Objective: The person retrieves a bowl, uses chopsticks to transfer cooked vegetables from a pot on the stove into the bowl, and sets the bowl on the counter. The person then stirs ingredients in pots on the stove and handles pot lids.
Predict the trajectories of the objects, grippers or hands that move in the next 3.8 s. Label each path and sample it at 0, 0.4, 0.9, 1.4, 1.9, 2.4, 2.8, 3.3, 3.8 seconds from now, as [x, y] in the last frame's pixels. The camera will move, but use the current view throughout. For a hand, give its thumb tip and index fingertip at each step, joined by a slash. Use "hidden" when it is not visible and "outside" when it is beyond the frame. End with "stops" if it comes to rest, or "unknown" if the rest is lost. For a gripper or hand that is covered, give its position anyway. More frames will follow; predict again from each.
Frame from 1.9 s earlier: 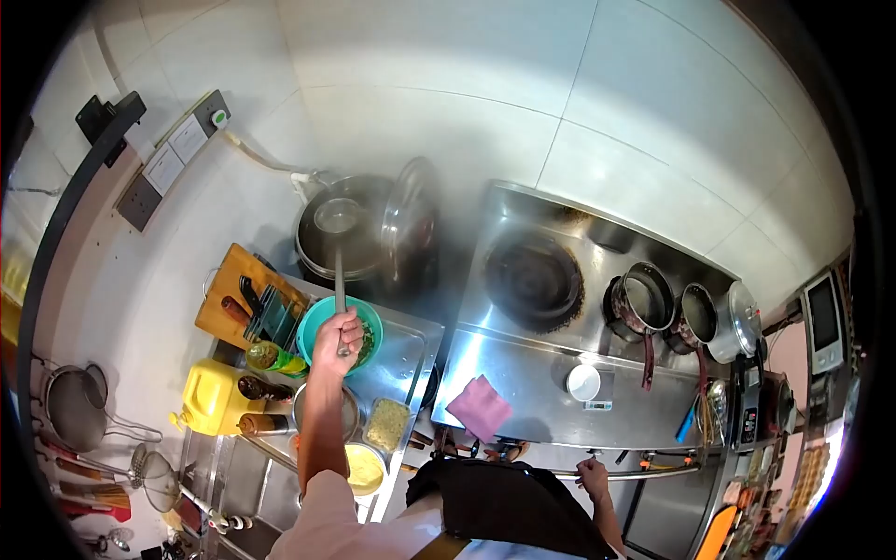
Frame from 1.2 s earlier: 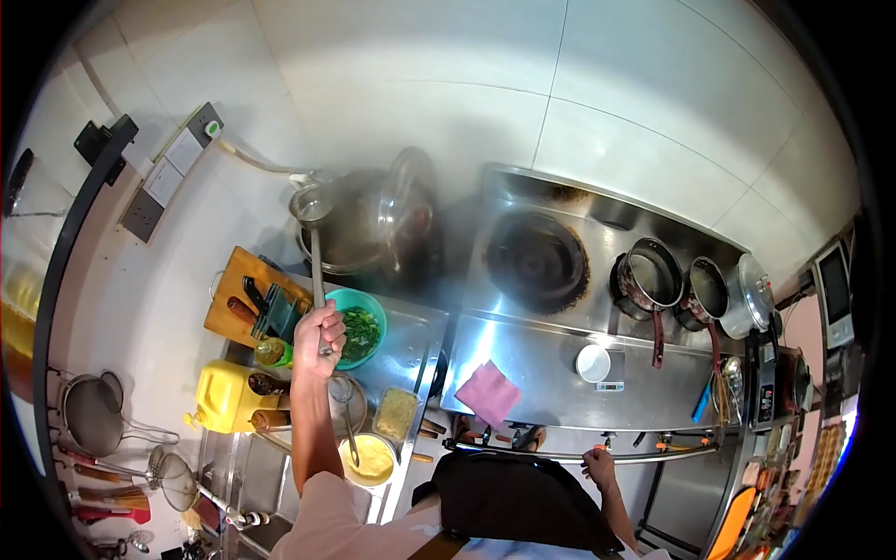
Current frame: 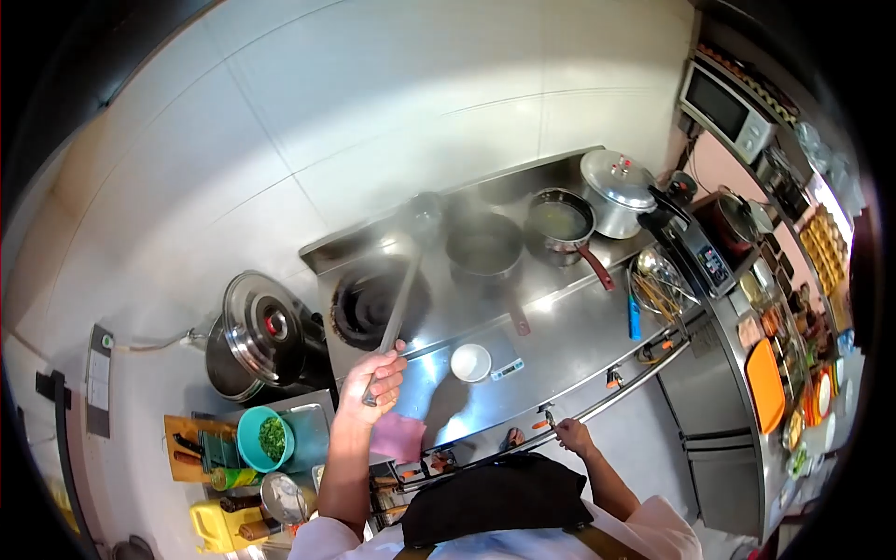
long-handled steel ladle: [407, 290] [462, 293] [463, 293] [454, 286] [437, 298] [225, 360] [215, 399] [265, 390] [286, 407]
left hand: [389, 354]/[399, 347] [456, 347]/[459, 343] [472, 355]/[468, 350] [458, 361]/[450, 352] [423, 367]/[432, 358] [265, 439]/[265, 419] [262, 419]/[261, 420] [309, 419]/[295, 420] [332, 435]/[312, 424]
right hand: [557, 428]/[557, 431] [562, 427]/[561, 429] [562, 425]/[561, 426] [556, 423]/[557, 427] [548, 429]/[548, 432] [512, 428]/[514, 430] [508, 434]/[511, 436] [535, 447]/[538, 451] [572, 455]/[570, 458]

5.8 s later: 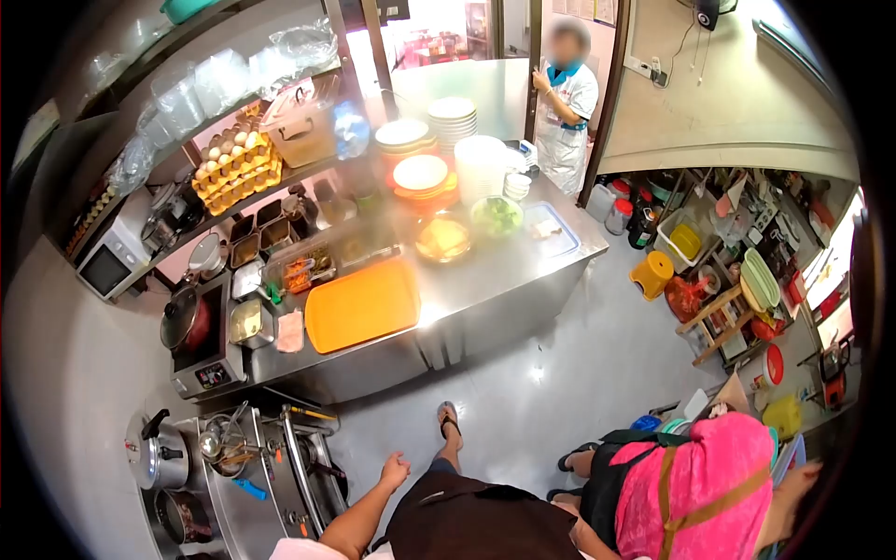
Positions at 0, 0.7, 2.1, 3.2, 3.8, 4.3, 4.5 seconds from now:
steel cabinet door: [511, 311] hidden [574, 342] [571, 349] [519, 328] [507, 318] [502, 313]
left hand: [407, 461]/[403, 451] [470, 340]/[468, 340] [405, 457]/[397, 451] [353, 519]/[355, 522] [385, 487]/[381, 480] [409, 463]/[405, 458] [403, 481]/[397, 478]
right hand: [547, 508]/[545, 513] [563, 434]/[558, 438] [571, 386]/[587, 383] [552, 405]/[571, 397] [485, 381]/[492, 375] [548, 399]/[547, 404] [526, 390]/[526, 394]

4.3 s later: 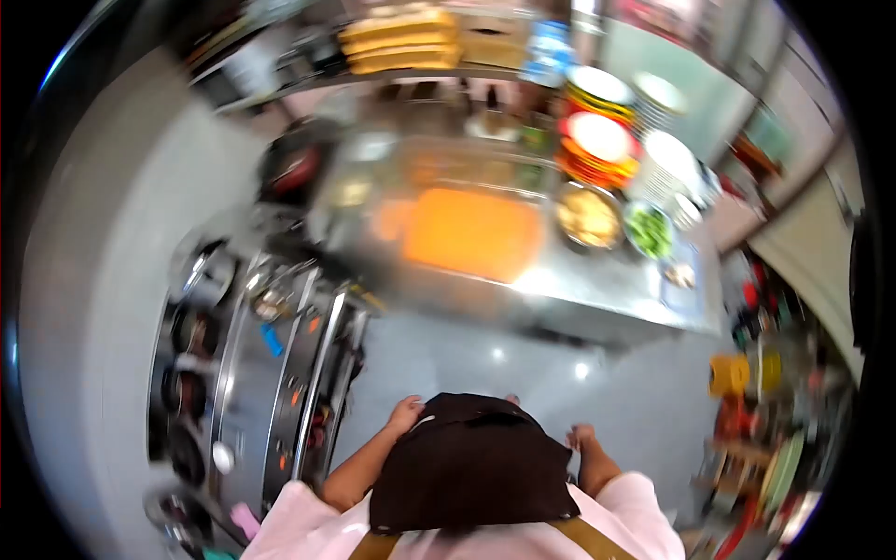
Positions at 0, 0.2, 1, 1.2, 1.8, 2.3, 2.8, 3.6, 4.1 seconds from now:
red two-handled pot: [294, 165] [294, 165] [294, 165] [294, 165] [294, 165] [294, 165] [294, 165] [286, 166] [280, 143]
left hand: [420, 406]/[420, 398] [404, 417]/[401, 409] [392, 455]/[390, 454] [373, 450]/[373, 450] [329, 431]/[331, 431] [317, 450]/[320, 444] [288, 339]/[294, 340] [256, 190]/[262, 194] [241, 154]/[245, 157]
right hand: [571, 427]/[567, 431] [561, 409]/[558, 412] [431, 366]/[436, 368] [383, 354]/[389, 350] [289, 352]/[291, 354] [278, 314]/[283, 315] [272, 152]/[269, 154] [299, 131]/[306, 126] [312, 122]/[319, 119]

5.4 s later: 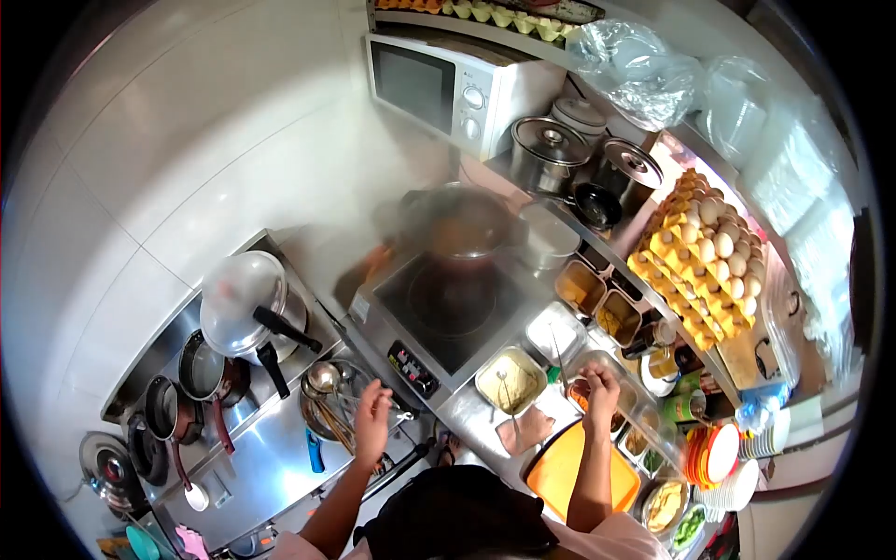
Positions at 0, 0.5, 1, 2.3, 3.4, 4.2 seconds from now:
steel cabinet door: [498, 458] [498, 458] [498, 458] [476, 472] [453, 498] [439, 465]
left hand: [386, 398]/[380, 383] [426, 521]/[427, 508] [427, 546]/[438, 540] outside [437, 557]/[419, 555] outside/[415, 559]
right hand: [592, 369]/[587, 364] [523, 518]/[527, 507] [543, 550]/[545, 547] outside [490, 439]/[492, 443] [496, 559]/outside

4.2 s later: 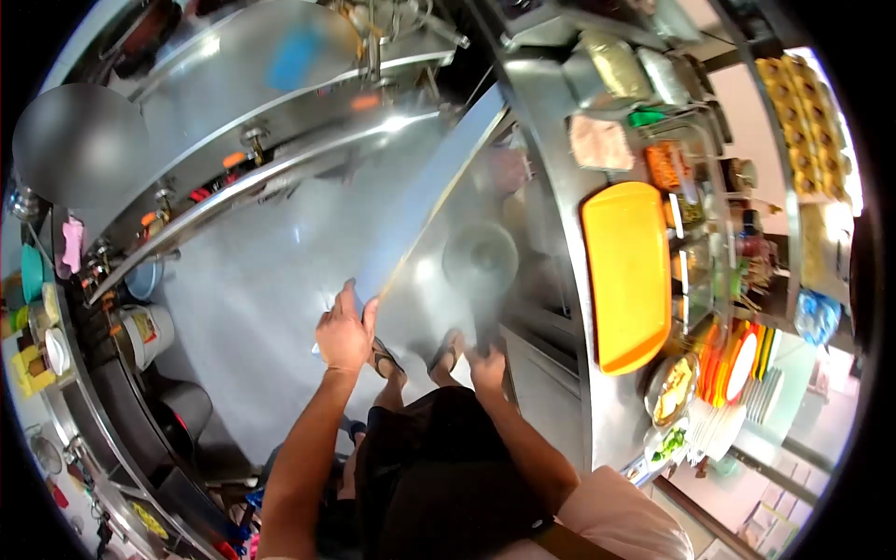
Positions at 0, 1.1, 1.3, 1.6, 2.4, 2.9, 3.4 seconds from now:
dark saucepan with black handle: [480, 270] [692, 272] [682, 261] [666, 254] [663, 254] [722, 206] outside
glass saucepan lid: [480, 255] [700, 262] [689, 254] [669, 251] [705, 343] [703, 323] [708, 291]
left hand: [374, 302]/[351, 283] [656, 334]/[646, 337] [645, 308]/[631, 308] [626, 283]/[607, 277] [620, 268]/[605, 260] [693, 241]/[674, 222] [639, 4]/[620, 3]
right hand: [470, 346]/[474, 352] [637, 357]/[627, 342] [684, 304]/[684, 296] [664, 239]/[679, 238] [712, 363]/[709, 352] [714, 339]/[707, 335] [724, 307]/[718, 310]

